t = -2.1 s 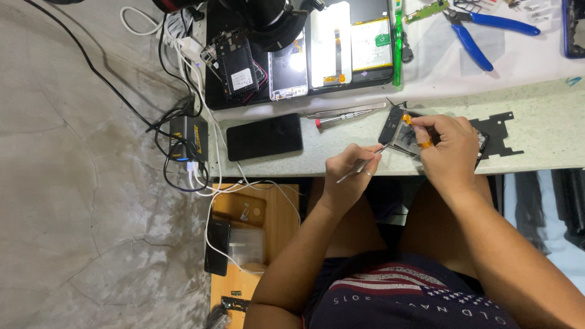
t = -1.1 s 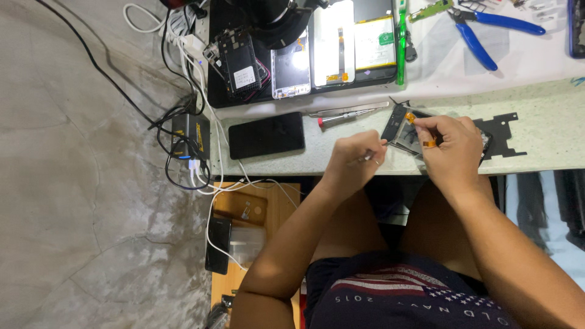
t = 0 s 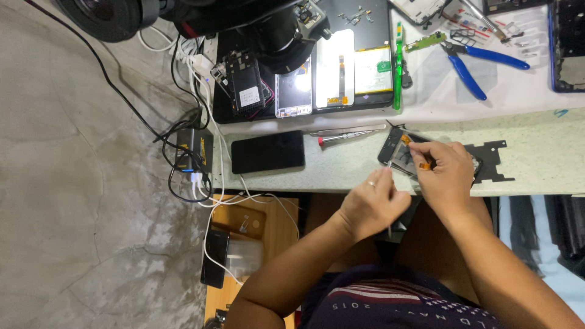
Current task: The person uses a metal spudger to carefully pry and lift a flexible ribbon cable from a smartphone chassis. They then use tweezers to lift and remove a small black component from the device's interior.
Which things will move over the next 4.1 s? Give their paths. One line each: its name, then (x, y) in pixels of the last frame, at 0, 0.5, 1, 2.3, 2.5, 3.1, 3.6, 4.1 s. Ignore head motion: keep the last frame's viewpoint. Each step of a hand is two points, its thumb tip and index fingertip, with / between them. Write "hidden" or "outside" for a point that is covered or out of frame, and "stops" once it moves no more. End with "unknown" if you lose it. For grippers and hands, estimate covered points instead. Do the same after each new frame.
metal spudger: (388, 183) (383, 182) (378, 183) (383, 178) (370, 188) (376, 178) (384, 199) (379, 198)
orange ribbon cable: (413, 149) (413, 150) (413, 150) (414, 152) (397, 153) (394, 158) (404, 156) (417, 140)
left hand: (395, 191)/(390, 194) (386, 181)/(385, 180) (386, 179)/(382, 181) (386, 181)/(384, 182) (385, 179)/(381, 175) (388, 175)/(383, 172) (389, 180)/(383, 189) (387, 174)/(383, 172)
right hand: (412, 153)/(413, 147) (413, 155)/(414, 150) (412, 154)/(413, 148) (409, 157)/(411, 142) (403, 161)/(407, 140) (402, 156)/(394, 144) (408, 147)/(396, 138) (422, 135)/(413, 129)

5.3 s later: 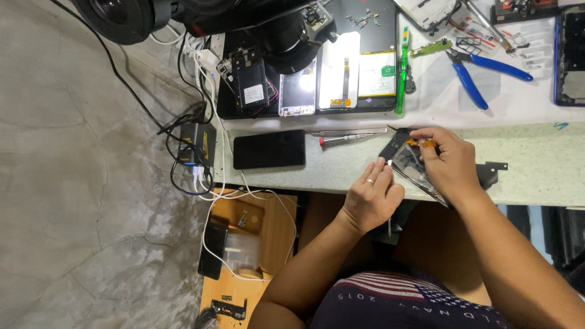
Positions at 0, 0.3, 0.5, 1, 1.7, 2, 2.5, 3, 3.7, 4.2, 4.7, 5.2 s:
opened smartphone chassis: (420, 167) (421, 165) (420, 165) (422, 166) (425, 166) (426, 166) (426, 166) (424, 168) (423, 168) (421, 168) (427, 172) (432, 174)
metal spudger: (389, 199) (386, 198) (376, 192) (363, 188) (373, 172) (378, 174) (399, 196) (393, 192) (404, 210) (405, 213) (404, 159) (419, 157)
orange ribbon cable: (420, 143) (414, 147) (412, 146) (414, 146) (414, 146) (414, 145) (414, 145) (417, 145) (418, 140) (417, 137) (423, 149) (430, 149)
left hand: (393, 179)/(389, 186) (393, 182)/(386, 186) (387, 176)/(381, 179) (381, 177)/(376, 175) (394, 162)/(385, 162) (396, 164)/(388, 163) (403, 172)/(402, 174) (397, 171)/(395, 173) (408, 174)/(405, 177) (409, 175)/(407, 178) (403, 151)/(403, 146) (417, 148)/(412, 138)
right hand: (421, 141)/(415, 133) (402, 152)/(409, 141) (400, 153)/(409, 141) (401, 152)/(409, 140) (405, 149)/(407, 141) (405, 150)/(407, 141) (409, 149)/(410, 140) (407, 148)/(413, 138) (413, 142)/(415, 135) (418, 137)/(422, 130) (433, 159)/(420, 144) (433, 155)/(423, 142)

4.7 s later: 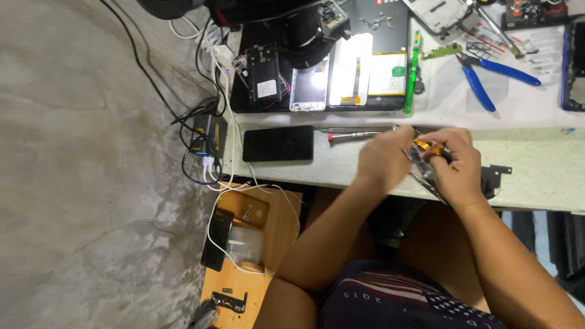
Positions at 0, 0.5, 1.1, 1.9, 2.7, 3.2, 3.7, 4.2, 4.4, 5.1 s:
metal spudger: (408, 155) (423, 153) (442, 151) (442, 150) (442, 150) (443, 152) (440, 150) (443, 150) (441, 151) (437, 152)
metal tweezers: (352, 129) (352, 129) (352, 129) (352, 129) (352, 129) (352, 129) (362, 125) (385, 152) (358, 149) (343, 142)
red-capped precision screwdriver: (353, 136) (353, 136) (353, 136) (353, 136) (353, 136) (362, 129) (364, 159) (364, 159) (364, 159) (350, 127)
left hand: (407, 148)/(407, 143) (421, 145)/(416, 135) (424, 146)/(419, 141) (347, 157)/(344, 155) (350, 138)/(352, 136) (343, 130)/(346, 132) (343, 133)/(341, 132) (381, 169)/(368, 162) (369, 154)/(357, 153) (364, 137)/(369, 146)
right hand: (436, 156)/(424, 140) (436, 152)/(427, 139) (446, 152)/(446, 143) (451, 150)/(453, 145) (453, 153)/(455, 146) (452, 154)/(455, 147) (450, 152)/(453, 145) (450, 152)/(454, 145) (449, 152)/(455, 146) (444, 155)/(448, 148)

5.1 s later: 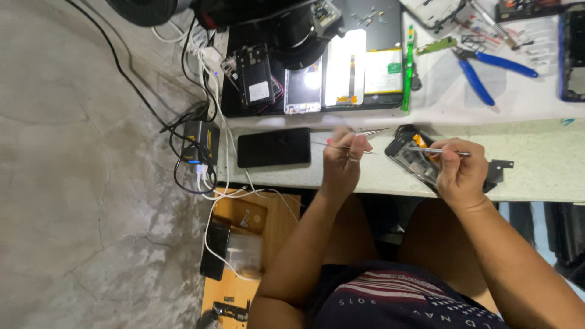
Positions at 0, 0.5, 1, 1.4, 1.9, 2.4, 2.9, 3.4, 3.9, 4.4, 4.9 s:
metal tweezers: (346, 148) (359, 185) (367, 193) (370, 193) (371, 196) (362, 170) (356, 167) (357, 154) (364, 159) (393, 195) (391, 198)
red-capped precision screwdriver: (358, 135) (381, 145) stops
left hand: (364, 140)/(369, 148) (379, 170)/(379, 159) (382, 175)/(386, 166) (381, 175)/(386, 166) (380, 176)/(386, 166) (376, 167)/(383, 159) (382, 162)/(381, 159) (383, 154)/(380, 158) (388, 158)/(385, 162) (398, 173)/(396, 176) (396, 174)/(394, 175)

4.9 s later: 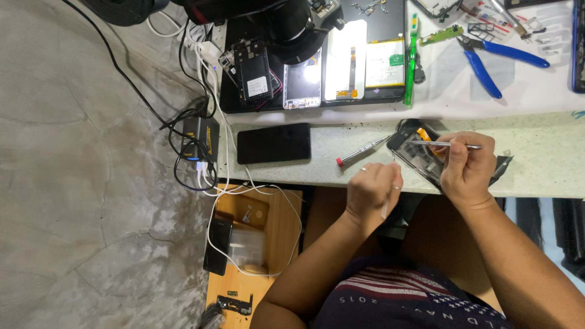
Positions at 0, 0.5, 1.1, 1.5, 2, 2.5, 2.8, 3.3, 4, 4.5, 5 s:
opened smartphone chassis: (431, 156) (431, 157) (430, 156) (431, 156) (432, 157) (433, 158) (433, 158) (434, 157) (441, 163) (448, 170) (442, 167)
metal spudger: (445, 144) (443, 144) (447, 143) (446, 143) (439, 149) (445, 146) (446, 146) (447, 143) (454, 147) (450, 154) (379, 145)
metal tweezers: (388, 195) (364, 143) (385, 193) (366, 141) (385, 187) (377, 179) (355, 163) (377, 127) (369, 130) (357, 126) (357, 126)
left hand: (397, 169)/(394, 170) (388, 144)/(384, 150) (395, 167)/(391, 171) (388, 142)/(386, 146) (397, 164)/(394, 166) (394, 158)/(391, 159) (371, 152)/(366, 156) (354, 137)/(355, 142) (348, 135)/(355, 133) (419, 179)/(417, 160) (401, 148)/(400, 141)
right hand: (454, 144)/(457, 140) (453, 145)/(457, 139) (459, 141)/(460, 140) (460, 140)/(460, 141) (450, 148)/(455, 143) (463, 145)/(464, 143) (461, 144)/(463, 139) (461, 141)/(463, 137) (473, 141)/(472, 143) (472, 148)/(470, 144) (449, 142)/(458, 134)

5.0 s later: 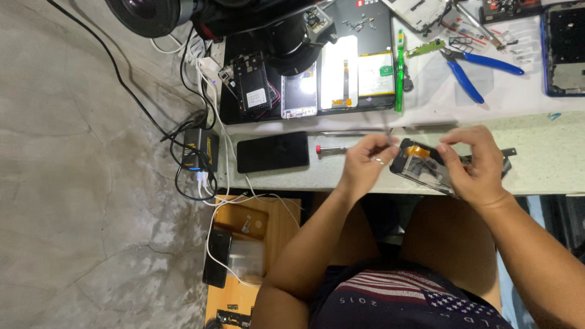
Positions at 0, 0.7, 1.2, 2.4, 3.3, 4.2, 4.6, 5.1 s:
opened smartphone chassis: (437, 170) (438, 164) (435, 164) (434, 166) (435, 158) stops
metal spudger: (377, 151) (359, 158) (363, 169) (362, 169) (361, 169) (361, 137) (366, 144) (356, 136)
small black phone component: (400, 156) (400, 156) (400, 156) (402, 153) (421, 135) (399, 148) (391, 143) (389, 146)
left hand: (397, 153)/(396, 147) (372, 163)/(372, 156) (380, 176)/(383, 167) (383, 174)/(382, 167) (381, 172)/(382, 166) (389, 147)/(388, 146) (385, 144)/(389, 144) (375, 146)/(386, 138)
right hand: (442, 145)/(450, 138) (404, 178)/(412, 133) (405, 175)/(413, 129) (415, 164)/(416, 141) (440, 119)/(435, 124) (417, 142)/(415, 149) (402, 142)/(404, 134) (414, 145)/(414, 140)

